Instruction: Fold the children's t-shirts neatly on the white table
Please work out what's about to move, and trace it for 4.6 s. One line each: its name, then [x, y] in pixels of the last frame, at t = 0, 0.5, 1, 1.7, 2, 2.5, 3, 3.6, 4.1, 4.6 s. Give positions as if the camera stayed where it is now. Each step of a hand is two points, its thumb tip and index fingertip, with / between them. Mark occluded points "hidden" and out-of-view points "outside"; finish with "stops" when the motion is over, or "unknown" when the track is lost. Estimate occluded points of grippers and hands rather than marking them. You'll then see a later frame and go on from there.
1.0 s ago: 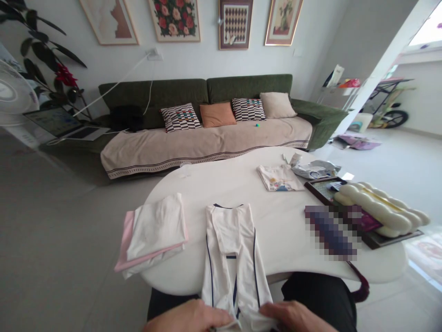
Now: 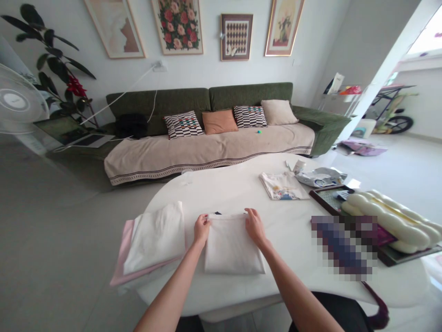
white number 7 jersey with navy trim: [232, 243] [230, 238] [230, 239] [233, 239] [234, 239] [238, 273] [235, 227] [240, 237] [246, 242] [247, 254]
left hand: [211, 221]/[209, 215] [212, 216]/[212, 212] [211, 217]/[211, 215] [231, 225]/[230, 214] [230, 224]/[229, 213] [221, 241]/[225, 232] [214, 212]/[215, 207] [219, 233]/[225, 225] [218, 247]/[223, 236] unknown
right hand: [250, 220]/[244, 209] [237, 230]/[236, 217] [237, 223]/[237, 213] [236, 219]/[234, 211] [236, 219]/[235, 211] [247, 242]/[242, 228] [255, 214]/[252, 211] [263, 265]/[253, 255] [255, 249]/[252, 251] [256, 237]/[248, 226]

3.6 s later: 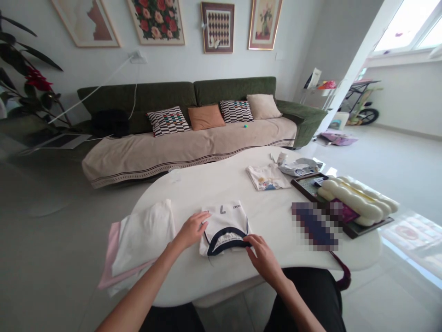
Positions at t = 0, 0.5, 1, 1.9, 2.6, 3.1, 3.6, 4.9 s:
white number 7 jersey with navy trim: [225, 228] [231, 232] [233, 243] [242, 239] [249, 250] [273, 194] [268, 170] [266, 181]
left hand: [208, 227]/[213, 218] [208, 240]/[212, 230] unknown
right hand: [249, 252]/[240, 243] [242, 238]/[240, 240] [243, 227]/[235, 218] [260, 261]/[264, 258] [263, 256]/[264, 254] [286, 202]/[284, 196] [277, 174]/[280, 167] [238, 265]/[236, 247]

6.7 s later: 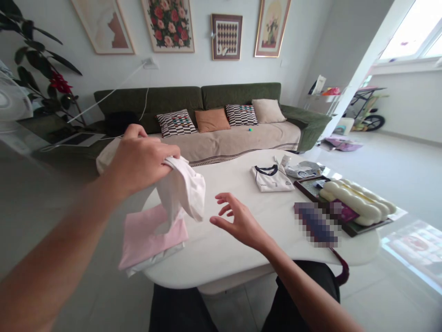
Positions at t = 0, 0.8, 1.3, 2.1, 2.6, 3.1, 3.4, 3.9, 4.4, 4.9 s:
white t-shirt with pink print: [181, 187] [309, 177] [235, 163] [229, 211] [229, 210] [231, 225] [229, 226] [232, 226] [231, 220] [236, 213]
left hand: [172, 161]/[177, 162] [178, 165]/[169, 170] [171, 116]/[171, 119] [192, 249]/[197, 246] [185, 236]/[186, 238] [187, 268]/[189, 273] [216, 222]/[216, 210] [217, 229]/[216, 214] [219, 226]/[218, 217] [232, 192]/[229, 185]

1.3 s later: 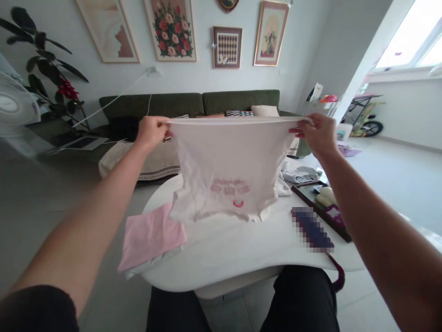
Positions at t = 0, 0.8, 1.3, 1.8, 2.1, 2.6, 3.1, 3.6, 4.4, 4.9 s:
white t-shirt with pink print: [231, 168] [226, 214] [226, 213] [228, 228] [226, 229] [229, 229] [228, 224] [233, 217] [233, 227] [233, 228]
left hand: [172, 124]/[172, 126] [189, 251]/[194, 249] [182, 239]/[183, 241] [184, 270]/[186, 276] [214, 225]/[214, 214] [214, 232]/[213, 217] [216, 230]/[216, 221] [229, 196]/[227, 189] [194, 195]/[193, 191] [193, 193]/[191, 192]
right hand: [303, 120]/[299, 125] [269, 248]/[267, 244] [273, 236]/[272, 237] [281, 251]/[280, 253] [241, 235]/[239, 224] [261, 199]/[262, 199] [248, 191]/[248, 190] [257, 177]/[257, 177] [233, 224]/[231, 213] [227, 260]/[221, 246]

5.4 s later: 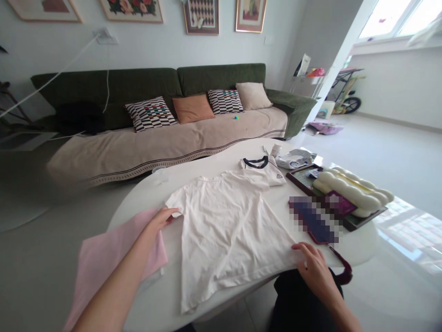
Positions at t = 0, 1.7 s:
right hand: [302, 262]/[294, 250] [205, 290]/[198, 265]

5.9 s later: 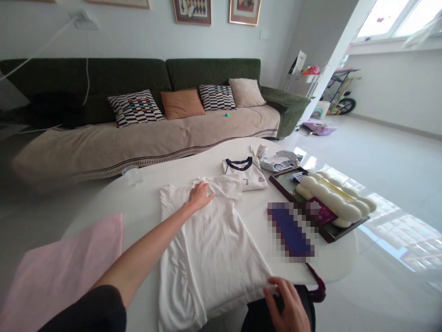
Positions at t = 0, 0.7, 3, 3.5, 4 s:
white t-shirt with pink print: [206, 247] [188, 256] [191, 240] [181, 247] [181, 247]
left hand: [218, 197]/[213, 190] [185, 195]/[188, 194] [200, 178]/[200, 174] [201, 201]/[199, 190] [191, 231]/[189, 215]
right hand: [267, 285]/[270, 274] [228, 308]/[217, 294] unknown

